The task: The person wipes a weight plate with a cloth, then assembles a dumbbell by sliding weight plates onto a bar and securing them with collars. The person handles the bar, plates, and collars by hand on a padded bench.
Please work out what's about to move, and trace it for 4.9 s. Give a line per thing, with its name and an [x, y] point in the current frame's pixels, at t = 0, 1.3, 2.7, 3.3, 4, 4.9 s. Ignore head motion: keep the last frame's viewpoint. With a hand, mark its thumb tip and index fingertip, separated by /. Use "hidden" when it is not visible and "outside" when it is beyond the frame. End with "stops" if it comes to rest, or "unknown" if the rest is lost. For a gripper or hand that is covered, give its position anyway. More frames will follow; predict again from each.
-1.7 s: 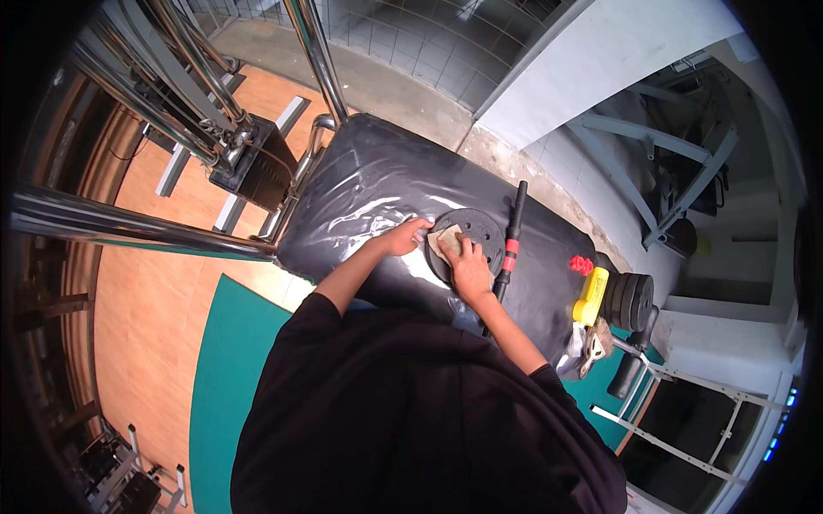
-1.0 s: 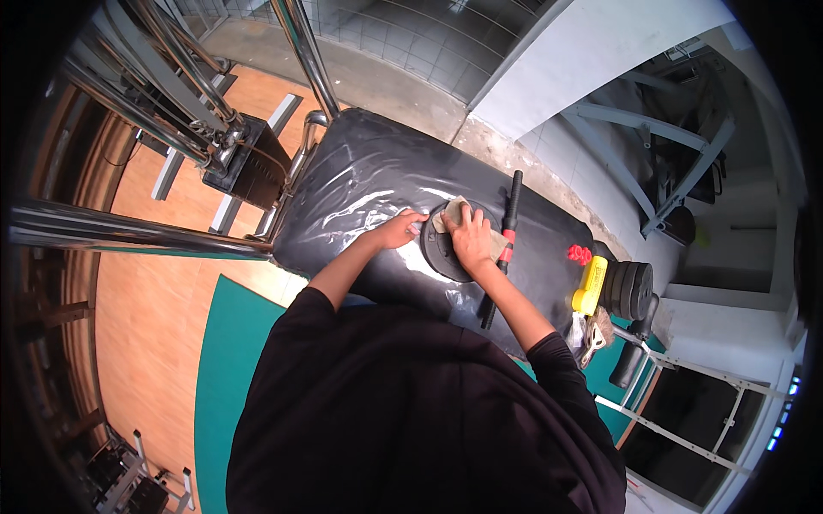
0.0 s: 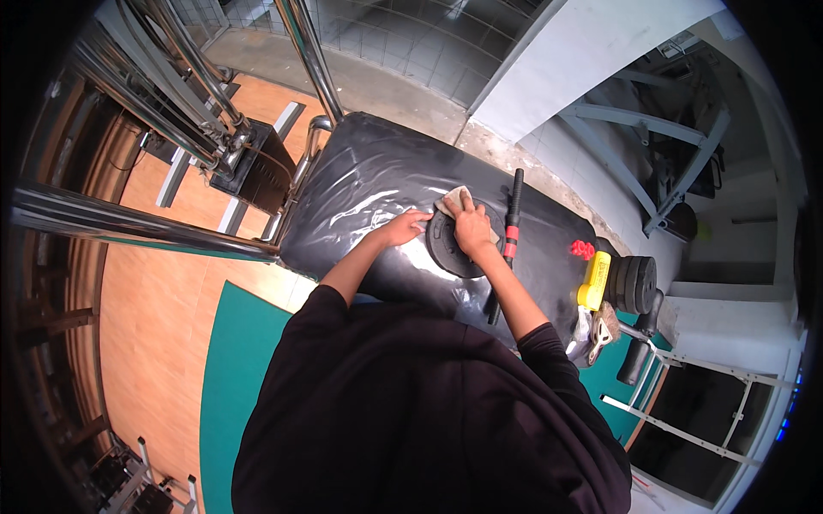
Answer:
beige cleaning cloth: [460, 208] [505, 237] [489, 268] [485, 208] [458, 280] [501, 313]
left hand: [418, 230]/[434, 216] [412, 233]/[427, 217] [416, 233]/[430, 219] [417, 217]/[429, 218] [416, 216]/[427, 219] [445, 245]/[415, 208]
right hand: [462, 220]/[446, 197] [496, 235]/[491, 220] [479, 274]/[482, 258] [480, 220]/[475, 195] [458, 300]/[442, 285] [504, 317]/[511, 299]

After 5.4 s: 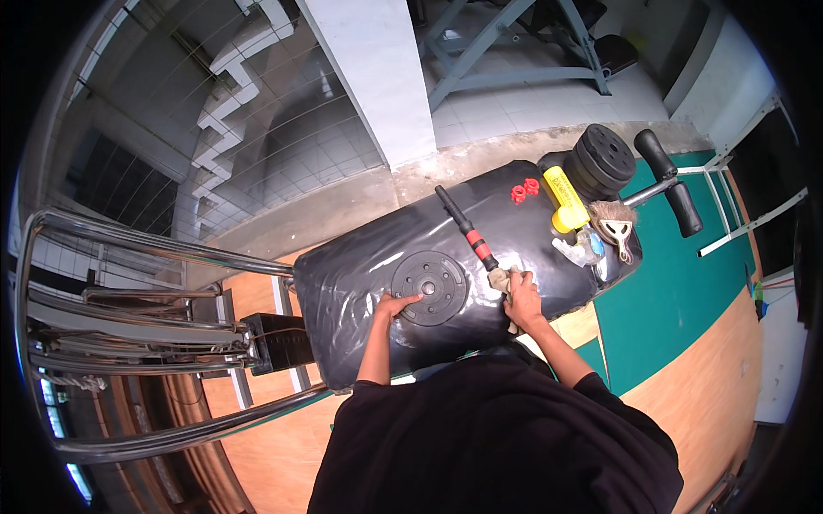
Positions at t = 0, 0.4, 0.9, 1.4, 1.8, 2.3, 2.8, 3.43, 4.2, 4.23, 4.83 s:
black round weight plate: [428, 288] [426, 287] [445, 261] [443, 268] [458, 261] [427, 285] [426, 300] [441, 262] [436, 279] [434, 280] [440, 273]
beige cleaning cloth: [505, 289] [533, 284] [536, 299] [467, 259] [488, 271] [460, 260] [468, 291] [463, 246] [457, 257] [461, 258] [457, 249]
black dumbbell bar with red grip: [478, 244] [522, 230] stops
left hand: [418, 296]/[393, 294] [421, 294]/[392, 294] [443, 275]/[428, 253] [446, 280]/[433, 263] [457, 274]/[445, 255] [443, 286]/[436, 265] [419, 325]/[410, 304] [450, 277]/[428, 251] [443, 286]/[424, 264] [437, 288]/[418, 269] [445, 285]/[433, 267]
right hand: [507, 303]/[513, 274] [528, 288]/[543, 270] [532, 296]/[542, 271] [462, 247]/[464, 235] [483, 242]/[485, 243] [457, 265]/[455, 247] [453, 262]/[454, 260] [458, 240]/[457, 226] [457, 258]/[453, 244] [459, 257]/[456, 244] [451, 254]/[448, 239]

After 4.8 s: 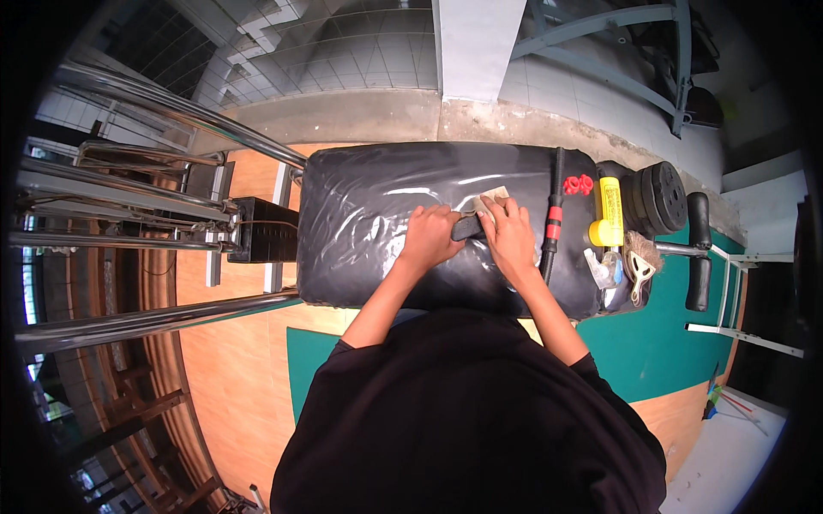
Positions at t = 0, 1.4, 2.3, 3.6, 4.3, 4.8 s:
beige cleaning cloth: [491, 211] [495, 223] [492, 208] [470, 212] [448, 239] [442, 233]
left hand: [463, 241]/[458, 218] [460, 240]/[449, 221] [468, 258]/[468, 233] [427, 256]/[413, 207] [421, 267]/[416, 209] [420, 268]/[415, 211]
right hand: [483, 213]/[486, 196] [489, 212]/[492, 198] [496, 203]/[498, 196] [453, 214]/[449, 190] [436, 244]/[420, 223] [429, 240]/[414, 218]

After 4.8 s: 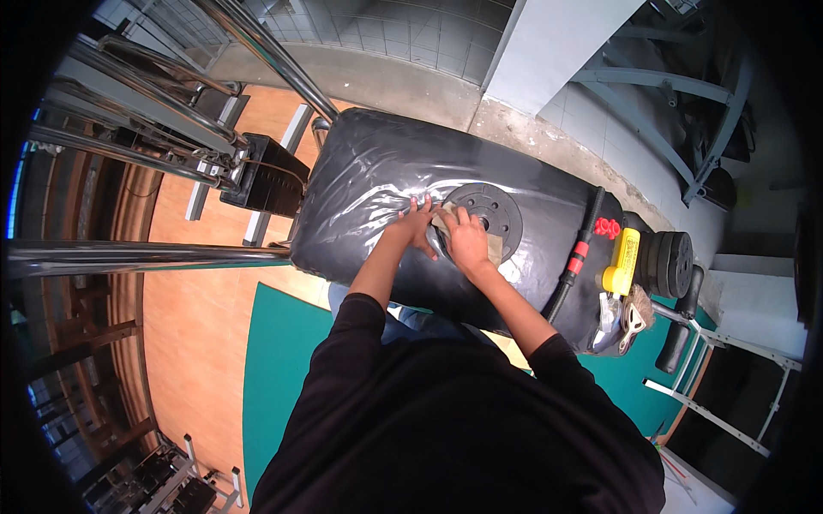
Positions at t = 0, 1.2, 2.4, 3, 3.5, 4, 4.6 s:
beige cleaning cloth: [465, 234] [494, 207] [480, 248] [463, 231] [524, 246] [523, 242] [519, 238]
left hand: [431, 263]/[439, 202] [429, 266]/[440, 208] [429, 256]/[438, 203] [421, 246]/[429, 199] stops
right hand: [449, 237]/[442, 210] [483, 202]/[481, 182] [460, 246]/[447, 227] [436, 226]/[432, 203] [514, 241]/[510, 217] [520, 240]/[514, 215] [513, 241]/[512, 215]

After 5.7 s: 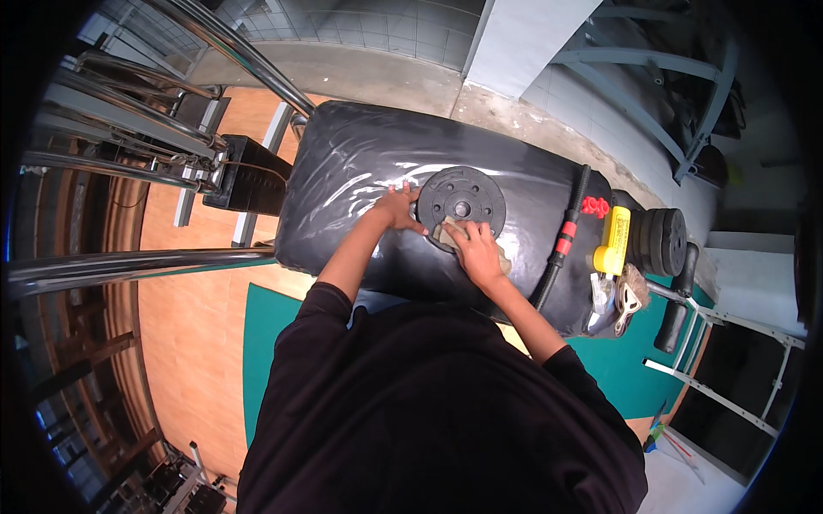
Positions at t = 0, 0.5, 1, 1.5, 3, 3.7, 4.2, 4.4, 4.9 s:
beige cleaning cloth: [464, 244] [489, 206] [486, 175] [482, 189] [481, 181] [467, 242] [514, 232] [514, 221] [487, 263]
left hand: [422, 237]/[419, 186] [428, 236]/[420, 185] [429, 236]/[421, 186] [431, 235]/[420, 186] [432, 234]/[421, 186] [417, 243]/[414, 185] [398, 232]/[393, 199] [397, 241]/[389, 202] [393, 242]/[391, 203]
right hand: [459, 246]/[446, 223] [468, 193]/[468, 173] [483, 174]/[486, 152] [471, 177]/[462, 161] [475, 173]/[477, 162] [445, 241]/[427, 226] [504, 228]/[513, 207] [497, 207]/[511, 189] [465, 260]/[461, 238]

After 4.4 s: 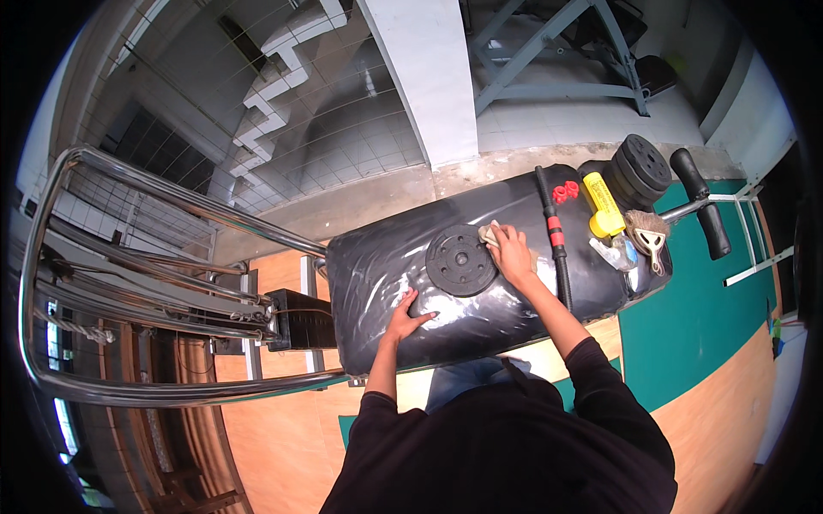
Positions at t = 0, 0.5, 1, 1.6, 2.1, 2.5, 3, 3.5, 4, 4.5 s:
black round weight plate: [462, 260] [462, 260] [462, 260] [462, 264] [464, 271] [447, 287] [439, 339] [463, 322] [542, 278] [645, 200]
beige cleaning cloth: [503, 245] [506, 291] [527, 271] [518, 267] stops
left hand: [434, 316]/[416, 291] [433, 319]/[417, 291] [430, 314]/[419, 290] [449, 313]/[431, 299] [448, 291]/[445, 303] [416, 298]/[446, 299] [424, 329]/[439, 325] [440, 315]/[454, 311] [496, 257]/[501, 267] [617, 195]/[597, 190]
right hand: [491, 246]/[493, 226] [492, 301]/[479, 286] [527, 250]/[532, 236] [470, 246]/[484, 224] [460, 245]/[479, 244] [456, 289]/[454, 261] [474, 364]/[438, 335] [511, 358]/[475, 319] [585, 326]/[573, 265] [666, 222]/[664, 197]

